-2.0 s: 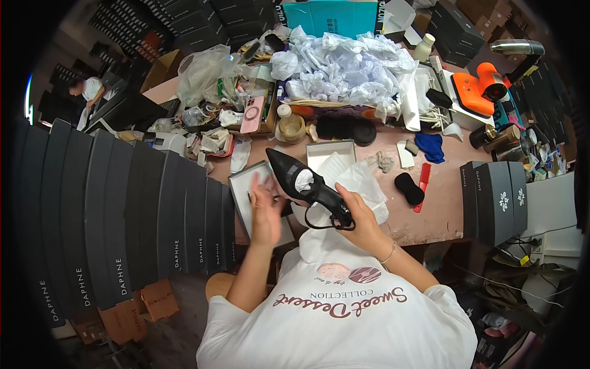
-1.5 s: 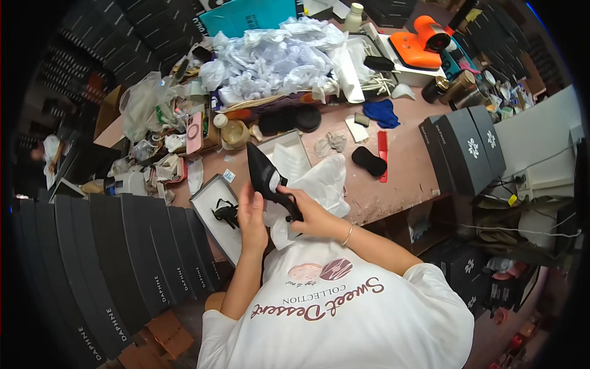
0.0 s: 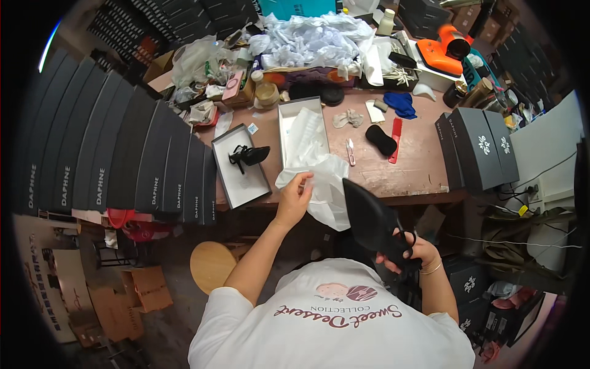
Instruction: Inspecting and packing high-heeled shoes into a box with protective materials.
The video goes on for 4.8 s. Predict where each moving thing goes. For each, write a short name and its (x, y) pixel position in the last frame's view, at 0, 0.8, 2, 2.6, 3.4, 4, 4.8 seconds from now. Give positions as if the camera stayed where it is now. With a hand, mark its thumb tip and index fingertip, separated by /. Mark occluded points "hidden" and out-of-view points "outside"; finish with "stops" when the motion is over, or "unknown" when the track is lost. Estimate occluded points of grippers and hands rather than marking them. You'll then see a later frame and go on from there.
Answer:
black high-heeled shoe: (378, 224) (347, 253) hidden hidden hidden hidden hidden
black high-heeled shoe: (250, 156) (250, 156) (250, 156) (250, 156) (250, 156) (239, 156) (278, 116)
translucent white shoe bag: (324, 187) (323, 223) (417, 151) (394, 131) stops
translucent white shoe bag: hidden hidden hidden (307, 159) (288, 112) (221, 236) (268, 137)
left hand: (310, 187)/(312, 180) (313, 230)/(315, 222) (413, 209)/(418, 199) (300, 153)/(295, 137) (255, 119)/(265, 120) (201, 212)/(203, 213) (255, 123)/(268, 116)
right hand: (405, 256)/(386, 232) (371, 256)/(344, 254) (400, 173)/(400, 170) (342, 165)/(339, 163) (305, 117)/(306, 97) (261, 165)/(251, 152) (277, 153)/(281, 122)

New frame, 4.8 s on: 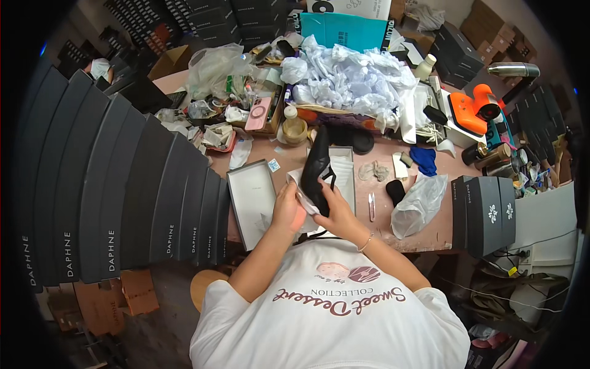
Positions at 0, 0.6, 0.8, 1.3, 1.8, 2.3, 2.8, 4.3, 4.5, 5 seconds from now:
black high-heeled shoe: (317, 173) (344, 197) (342, 193) (369, 224) hidden hidden hidden hidden hidden hidden
translucent white shoe bag: (302, 192) (319, 165) (320, 168) (328, 178) (366, 186) (364, 177) (385, 173) (373, 194) (406, 224) (387, 203)
white foam wrapping sheet: (342, 175) (342, 175) (342, 175) (342, 175) (342, 175) (342, 175) (342, 175) (342, 175) (342, 175) (320, 186)
left hand: (292, 177)/(305, 170) (304, 154)/(305, 143) (304, 165)/(308, 154) (346, 212)/(361, 203) (370, 241)/(384, 236) (377, 252)/(392, 247) (373, 178)/(379, 170) (343, 184)/(361, 187) (387, 260)/(397, 236) (297, 172)/(305, 165)
right hand: (313, 215)/(320, 180) (368, 220)/(344, 204) (350, 190)/(338, 187) (370, 200)/(349, 205) (368, 187)/(359, 178) (358, 169)/(351, 159) (371, 178)/(372, 167) (407, 216)/(392, 207) (403, 236)/(397, 225) (379, 214)/(378, 203)

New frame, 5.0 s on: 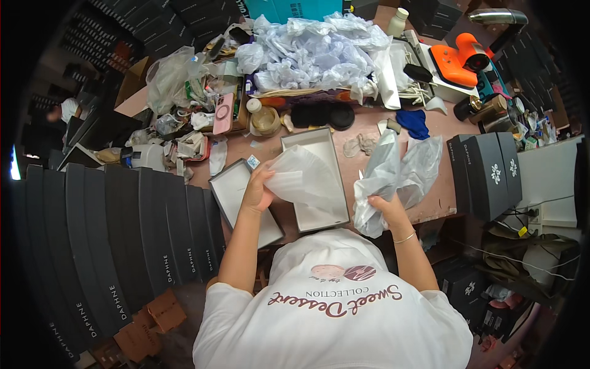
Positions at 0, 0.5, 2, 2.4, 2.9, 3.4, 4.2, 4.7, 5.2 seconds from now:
translucent white shoe bag: (378, 183) (287, 198) (319, 187) (300, 185) (325, 182) (324, 184) (359, 168) (406, 158) (407, 174)
white foam wrapping sheet: (302, 178) (270, 214) (298, 194) (302, 216) (297, 188) (290, 197) (314, 185) (349, 163) (360, 176)
left hand: (273, 170)/(281, 159) (261, 196)/(276, 188) (301, 226)/(306, 214) (290, 200)/(299, 201) (292, 210)/(301, 208) (269, 202)/(271, 205) (286, 201)/(290, 200) (271, 198)/(274, 195) (329, 186)/(314, 168)
right hand: (370, 199)/(368, 185) (297, 225)/(290, 199) (312, 201)/(310, 188) (302, 214)/(304, 181) (320, 197)/(316, 187) (326, 200)/(319, 191) (356, 188)/(349, 175) (401, 177)/(397, 165) (401, 194)/(399, 179)

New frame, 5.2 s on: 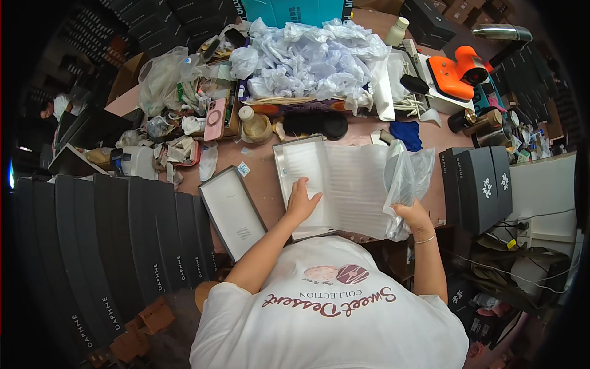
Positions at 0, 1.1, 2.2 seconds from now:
translucent white shoe bag: (399, 187) (419, 181) (299, 187)
white foam wrapping sheet: (352, 187) (339, 180) (306, 188)
left hand: (320, 195)/(305, 177) (276, 179)/(280, 176) (241, 195)/(246, 194)
right hand: (392, 208)/(390, 192) (412, 198)/(411, 185) (299, 205)/(305, 189)

